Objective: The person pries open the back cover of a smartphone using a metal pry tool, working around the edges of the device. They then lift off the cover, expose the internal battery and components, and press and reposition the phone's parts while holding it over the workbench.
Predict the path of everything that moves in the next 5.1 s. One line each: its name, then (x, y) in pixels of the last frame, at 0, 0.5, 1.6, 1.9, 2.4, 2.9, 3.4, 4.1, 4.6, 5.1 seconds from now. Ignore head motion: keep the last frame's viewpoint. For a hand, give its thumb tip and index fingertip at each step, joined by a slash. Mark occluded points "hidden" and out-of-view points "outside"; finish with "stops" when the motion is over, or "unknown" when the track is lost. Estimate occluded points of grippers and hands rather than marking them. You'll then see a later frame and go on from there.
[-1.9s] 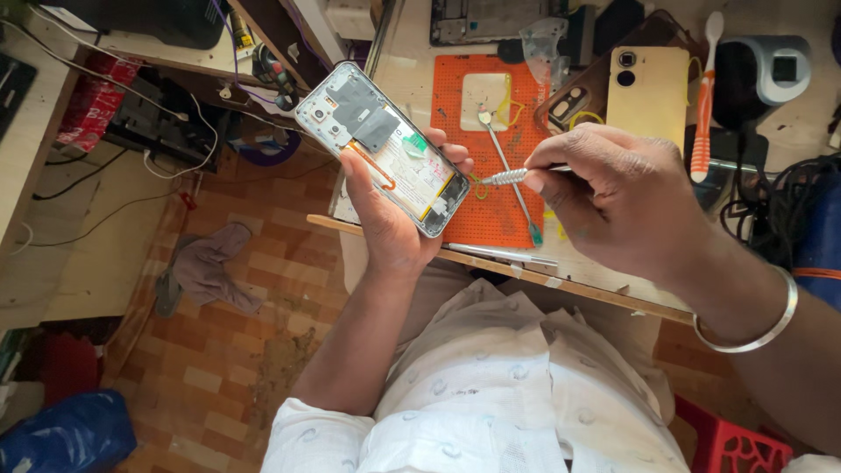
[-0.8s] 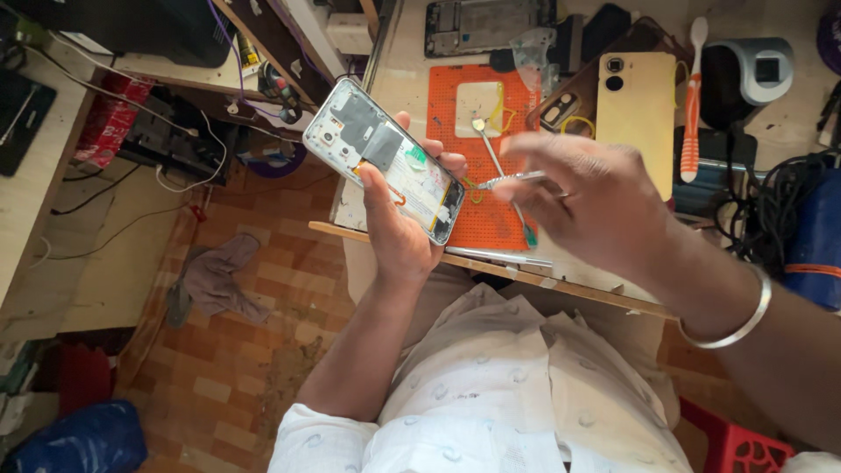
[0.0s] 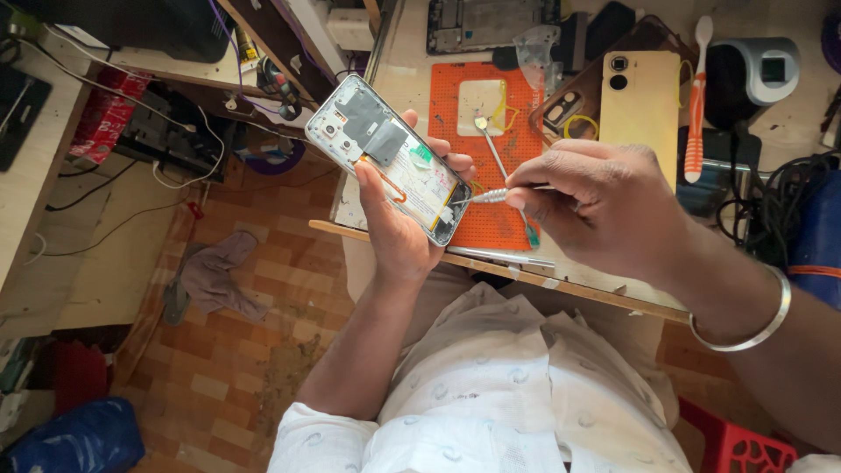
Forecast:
smartphone with exposed back: (389, 159) (391, 157) (397, 153) (386, 150) (377, 145) (377, 148) (377, 150) (377, 152) (378, 150) (382, 145)
silver precision screwdriver: (515, 193) (516, 193) (533, 175) (518, 200) (515, 165) (511, 178) (510, 180) (508, 190) (506, 188) (502, 183)
left hand: (354, 169)/(408, 114) (360, 169)/(409, 114) (370, 166)/(412, 108) (355, 156)/(400, 106) (344, 146)/(393, 103) (345, 150)/(391, 107) (346, 153)/(391, 108) (346, 158)/(390, 109) (348, 157)/(392, 108) (360, 157)/(396, 107)
right hand: (510, 197)/(518, 185) (509, 207)/(498, 186) (541, 189)/(524, 185) (542, 186)/(525, 175) (528, 173)/(514, 165) (513, 182)/(507, 168) (510, 185)/(510, 170) (514, 196)/(508, 183) (515, 194)/(503, 186) (491, 212)/(485, 178)

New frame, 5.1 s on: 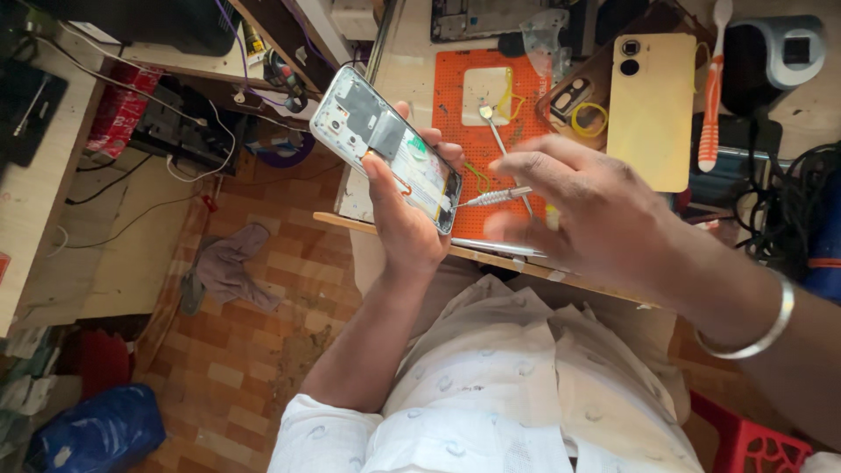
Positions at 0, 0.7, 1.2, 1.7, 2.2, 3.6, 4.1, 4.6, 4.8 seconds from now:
smartphone with exposed back: (386, 150) (374, 140) (367, 134) (376, 135) (370, 132) (363, 131) (362, 135) (368, 139) (370, 139)
silver precision screwdriver: (518, 192) (506, 182) (487, 200) (510, 156) (470, 202) (448, 191) (443, 206) stops
left hand: (362, 164)/(400, 108) (344, 151)/(389, 98) (328, 144)/(383, 90) (320, 147)/(398, 88) (327, 157)/(391, 90) (327, 170)/(393, 93) (327, 173)/(394, 99) (337, 182)/(401, 108) (342, 183)/(407, 111)
right hand: (506, 224)/(499, 186) (493, 187)/(492, 177) (478, 208)/(483, 191) (496, 167)/(510, 156) (468, 207)/(453, 154) (444, 194)/(424, 133) (445, 203)/(424, 138) (446, 209)/(432, 155) (449, 208)/(437, 157)

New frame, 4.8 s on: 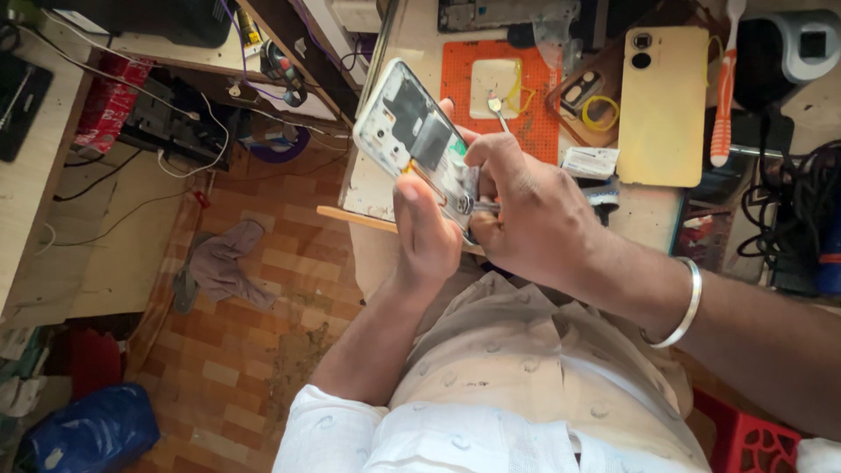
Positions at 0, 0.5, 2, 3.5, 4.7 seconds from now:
smartphone with exposed back: (418, 147) (408, 141) (402, 139) (400, 141) (486, 172)
silver precision screwdriver: (484, 206) (597, 133) (561, 172) (602, 162) (647, 115)
left hand: (399, 188)/(447, 120) (357, 146)/(432, 98) (357, 160)/(423, 99) (334, 151)/(425, 95) (427, 153)/(536, 163)
right hand: (485, 208)/(478, 162) (546, 143)/(557, 134) (546, 184)/(554, 167) (592, 163)/(603, 153) (633, 124)/(669, 97)

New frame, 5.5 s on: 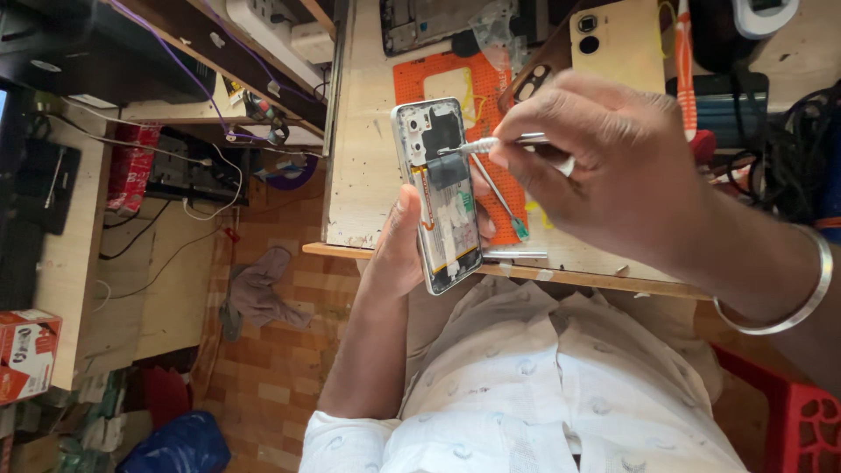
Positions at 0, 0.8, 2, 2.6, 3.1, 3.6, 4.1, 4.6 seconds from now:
smartphone with exposed back: (438, 194) (439, 196) (429, 199) (422, 197) (403, 194) (406, 196) (389, 172) (335, 176)
silver precision screwdriver: (506, 142) (509, 147) (505, 148) (494, 149) (500, 146) (483, 125) (463, 115) (378, 129)
left hand: (399, 192)/(475, 183) (399, 194)/(477, 189) (386, 195)/(464, 182) (378, 191)/(458, 180) (345, 182)/(436, 160) (352, 187)/(440, 170) (334, 154)/(410, 125) (318, 175)/(374, 144)
right hand: (497, 153)/(504, 134) (496, 164)/(501, 144) (476, 173)/(485, 126) (486, 164)/(478, 147) (491, 150)/(500, 132) (494, 131)/(480, 117) (485, 134)/(467, 101) (406, 246)/(373, 214)

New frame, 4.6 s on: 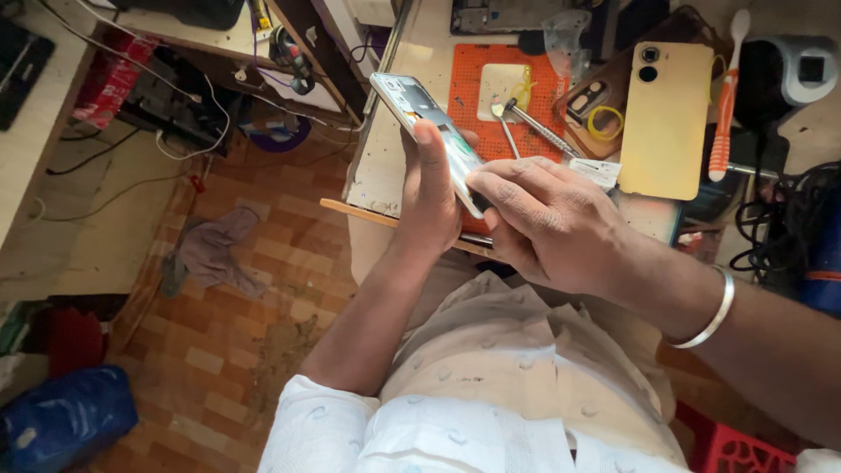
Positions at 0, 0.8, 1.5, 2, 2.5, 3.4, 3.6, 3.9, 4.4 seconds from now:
smartphone with exposed back: (431, 142) (429, 128) (422, 116) (412, 80) (410, 71) (436, 82) (453, 97) (480, 114) (498, 128)
left hand: (413, 138)/(451, 125) (470, 128)/(414, 77) (491, 138)/(365, 66) (472, 140)/(344, 53) (467, 136)/(341, 49) (471, 121)/(370, 21) (462, 117)/(384, 32) (470, 120)/(416, 33) (490, 128)/(447, 36)
right hand: (491, 214)/(475, 181) (511, 222)/(479, 162) (509, 211)/(486, 159) (509, 164)/(493, 149) (509, 161)/(488, 157) (507, 160)/(490, 137) (521, 142)/(502, 132) (540, 116)/(514, 91) (558, 102)/outside

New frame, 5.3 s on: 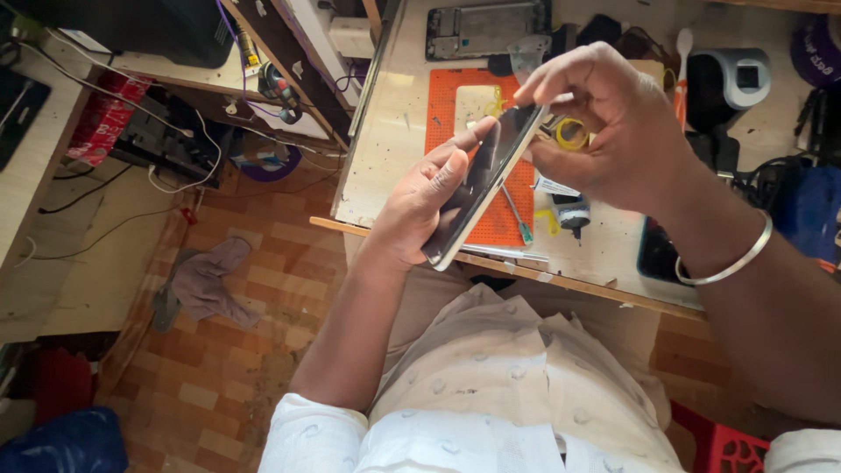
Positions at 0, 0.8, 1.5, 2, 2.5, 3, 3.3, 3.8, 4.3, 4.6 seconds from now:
smartphone with exposed back: (486, 180) (490, 209) (463, 201) (451, 190) (471, 223) (471, 230) (472, 228) (450, 212) (489, 129) (488, 117)
left hand: (459, 157)/(492, 126) (471, 203)/(513, 152) (412, 200)/(514, 175) (396, 186)/(501, 182) (441, 287)/(503, 185) (453, 288)/(504, 183) (462, 282)/(509, 178) (393, 190)/(498, 186) (432, 164)/(393, 89) (479, 170)/(501, 47)
right hand: (534, 148)/(547, 101) (537, 189)/(590, 151) (517, 173)/(546, 143) (515, 160)/(536, 138) (506, 207)/(536, 176) (518, 201)/(534, 179) (517, 197)/(532, 173) (512, 188)/(521, 156) (558, 94)/(556, 65) (542, 92)/(545, 60)

